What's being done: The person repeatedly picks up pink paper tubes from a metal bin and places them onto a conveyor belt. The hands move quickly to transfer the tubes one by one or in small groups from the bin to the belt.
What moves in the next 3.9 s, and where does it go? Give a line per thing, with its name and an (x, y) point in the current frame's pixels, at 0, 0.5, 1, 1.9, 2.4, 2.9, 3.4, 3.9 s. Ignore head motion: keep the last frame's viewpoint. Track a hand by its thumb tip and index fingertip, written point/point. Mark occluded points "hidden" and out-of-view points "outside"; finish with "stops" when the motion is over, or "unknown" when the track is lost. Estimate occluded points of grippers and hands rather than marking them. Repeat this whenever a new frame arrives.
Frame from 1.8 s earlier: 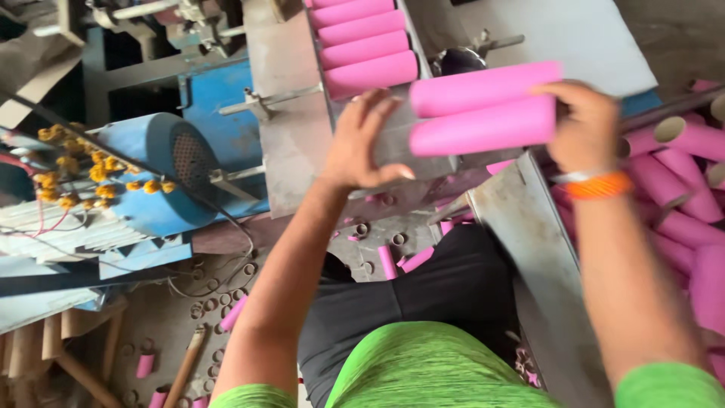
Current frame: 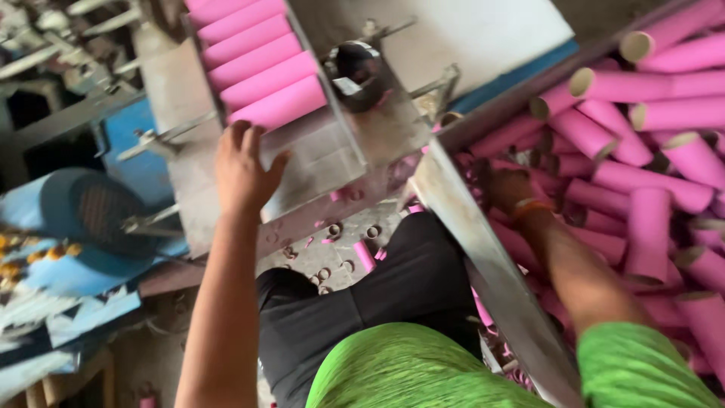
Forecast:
pair of pink paper tubes: hidden hidden (311, 117) (260, 74) stops
pair of pink paper tubes: hidden hidden hidden hidden hidden (485, 92) (300, 117) (278, 101)
left hand: (287, 154)/(263, 127) (295, 155)/(257, 114) (297, 161)/(275, 124) (281, 152)/(255, 125) (282, 147)/(257, 118) (280, 146)/(251, 116) (287, 151)/(276, 135) (295, 136)/(268, 98)

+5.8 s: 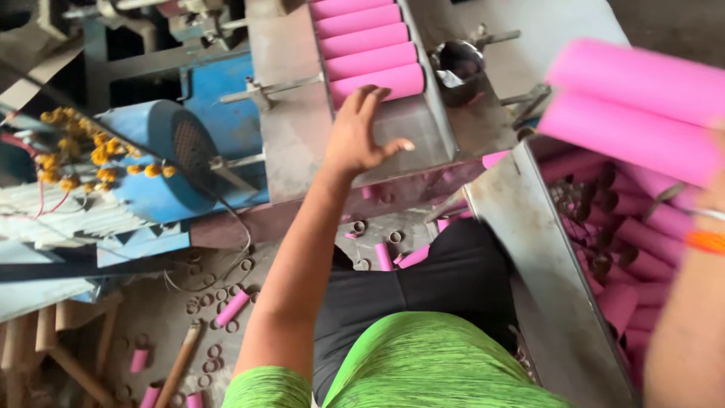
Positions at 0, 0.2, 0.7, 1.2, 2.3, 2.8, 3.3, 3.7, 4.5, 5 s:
pair of pink paper tubes: hidden (447, 102) (394, 102) (377, 65) stops
pair of pink paper tubes: hidden hidden hidden hidden (630, 124) (393, 120) (376, 107) (368, 65) stops
pink paper tube: hidden hidden hidden hidden hidden hidden hidden hidden (481, 16) (445, 53)
left hand: (411, 143)/(386, 90) (414, 157)/(394, 99) (371, 132)/(368, 107) (375, 139)/(362, 106) (407, 166)/(382, 104) (386, 158)/(377, 124) (387, 153)/(380, 105) (376, 140)/(366, 105) (384, 132)/(369, 96) (391, 130)/(364, 77)

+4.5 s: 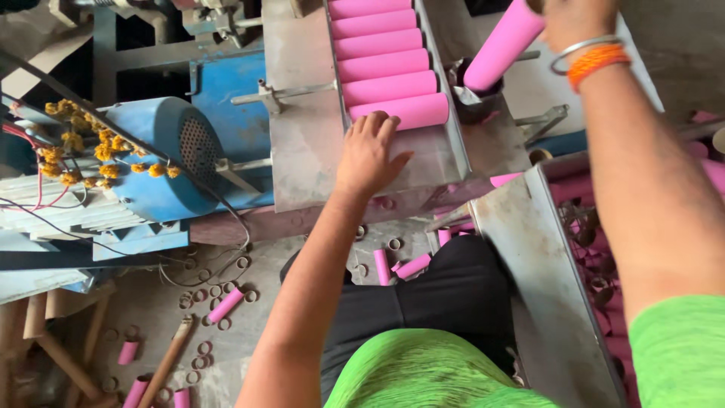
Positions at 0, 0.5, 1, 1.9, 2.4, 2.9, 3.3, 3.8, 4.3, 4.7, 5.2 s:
pink paper tube: (502, 48) (467, 80) (408, 146) (400, 83) stops
pink paper tube: hidden hidden hidden hidden hidden hidden (599, 124) (405, 147) (403, 83) stops
pair of pink paper tubes: hidden hidden hidden hidden hidden hidden hidden hidden hidden (632, 306) (470, 121)
left hand: (408, 155)/(396, 118) (415, 154)/(395, 101) (397, 171)/(389, 127) (411, 166)/(403, 130) (415, 162)/(400, 123) (419, 158)/(404, 119) (432, 183)/(417, 118) (394, 170)/(397, 126) (402, 170)/(401, 126) (407, 167)/(405, 123) (432, 179)/(416, 118)
right hand: (552, 2)/(551, 15) (536, 55)/(525, 48) (612, 186)/(610, 180) (589, 295)/(601, 255) (573, 272)/(581, 250) (599, 271)/(613, 250) (565, 156)/(592, 129) (566, 226)/(584, 208) (634, 322)/(659, 321) (645, 307)/(646, 288) (522, 107)/(535, 81)

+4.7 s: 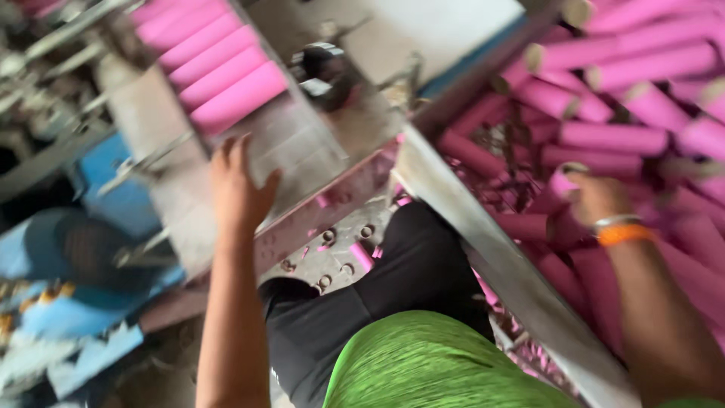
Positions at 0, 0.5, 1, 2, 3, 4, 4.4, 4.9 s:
pair of pink paper tubes: (566, 195) (316, 100) (280, 132) (212, 76) stops
pair of pink paper tubes: hidden hidden hidden (528, 182) (464, 63) (242, 126) (213, 81) (213, 81)
left hand: (276, 174)/(246, 135) (287, 179)/(237, 130) (276, 171)/(251, 142) (258, 169)/(232, 145) (264, 169)/(220, 139) (256, 171)/(220, 141) (242, 168)/(219, 146) (248, 161)/(224, 141)
right hand: (578, 191)/(573, 172) (349, 66)/(345, 36) (485, 106)/(492, 98) (533, 174)/(536, 167) (483, 39)/(490, 10) (575, 217)/(589, 204) (634, 224)/(631, 224) (548, 248)/(543, 247)

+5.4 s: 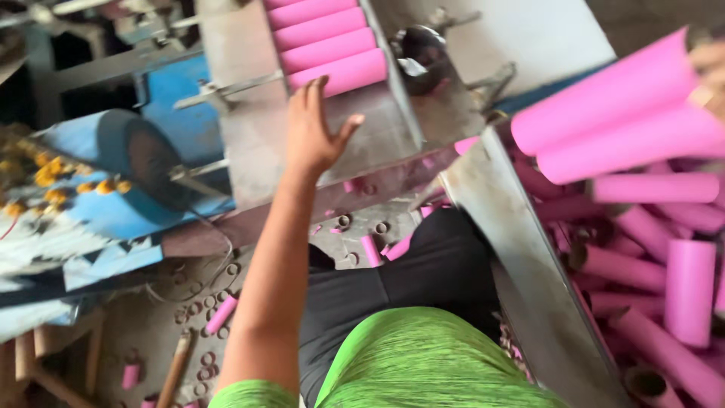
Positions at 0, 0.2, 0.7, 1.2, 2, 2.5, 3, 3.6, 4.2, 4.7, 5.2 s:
pair of pink paper tubes: (617, 119) (455, 61) (364, 105) (338, 60) stops
pair of pink paper tubes: hidden hidden hidden hidden (580, 165) (463, 85) (349, 98) (332, 64) stops
pink paper tube: hidden hidden hidden hidden hidden hidden hidden (645, 207) (610, 108) (410, 5) (375, 71)
left hand: (362, 117)/(323, 75) (363, 133)/(320, 71) (360, 146)/(344, 108) (357, 134)/(341, 97) (357, 132)/(339, 98) (371, 141)/(338, 79) (341, 138)/(329, 108) (337, 126)/(322, 92) (339, 122)/(320, 86) (341, 119)/(320, 86) (348, 122)/(322, 79)
right hand: (633, 122)/(618, 113) (524, 45)/(525, 25) (526, 92)/(532, 80) (587, 195)/(598, 179) (574, 159)/(581, 156) (532, 67)/(527, 54) (487, 93)/(486, 83) (620, 234)/(624, 218) (655, 105)/(647, 92) outside (413, 39)/(415, 32)

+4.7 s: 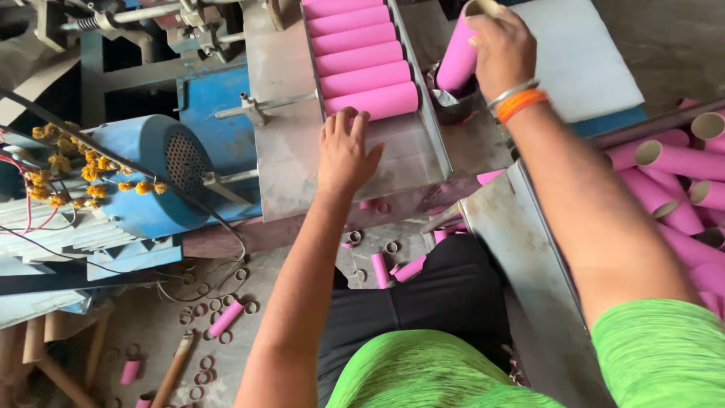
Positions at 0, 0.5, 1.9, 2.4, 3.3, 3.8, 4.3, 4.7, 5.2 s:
pink paper tube: (462, 49) (417, 103) (378, 80) stops
pair of pink paper tubes: hidden hidden hidden hidden (400, 130) (384, 123) (378, 93) stops
pair of pink paper tubes: hidden hidden hidden hidden hidden hidden (685, 268) (642, 246) (584, 167)
left hand: (381, 146)/(366, 114) (387, 151)/(369, 107) (368, 150)/(357, 124) (370, 150)/(361, 123) (405, 179)/(392, 132) (386, 169)/(375, 124) (381, 165)/(373, 133) (381, 166)/(373, 133) (405, 170)/(382, 121)
right hand: (481, 29)/(475, 19) (460, 80)/(463, 74) (677, 307)/(717, 312) (691, 298)/(691, 296) (430, 110)/(436, 112) (607, 234)/(620, 227) (671, 278)/(724, 279) (664, 269)/(680, 267) (663, 154)/(685, 132)

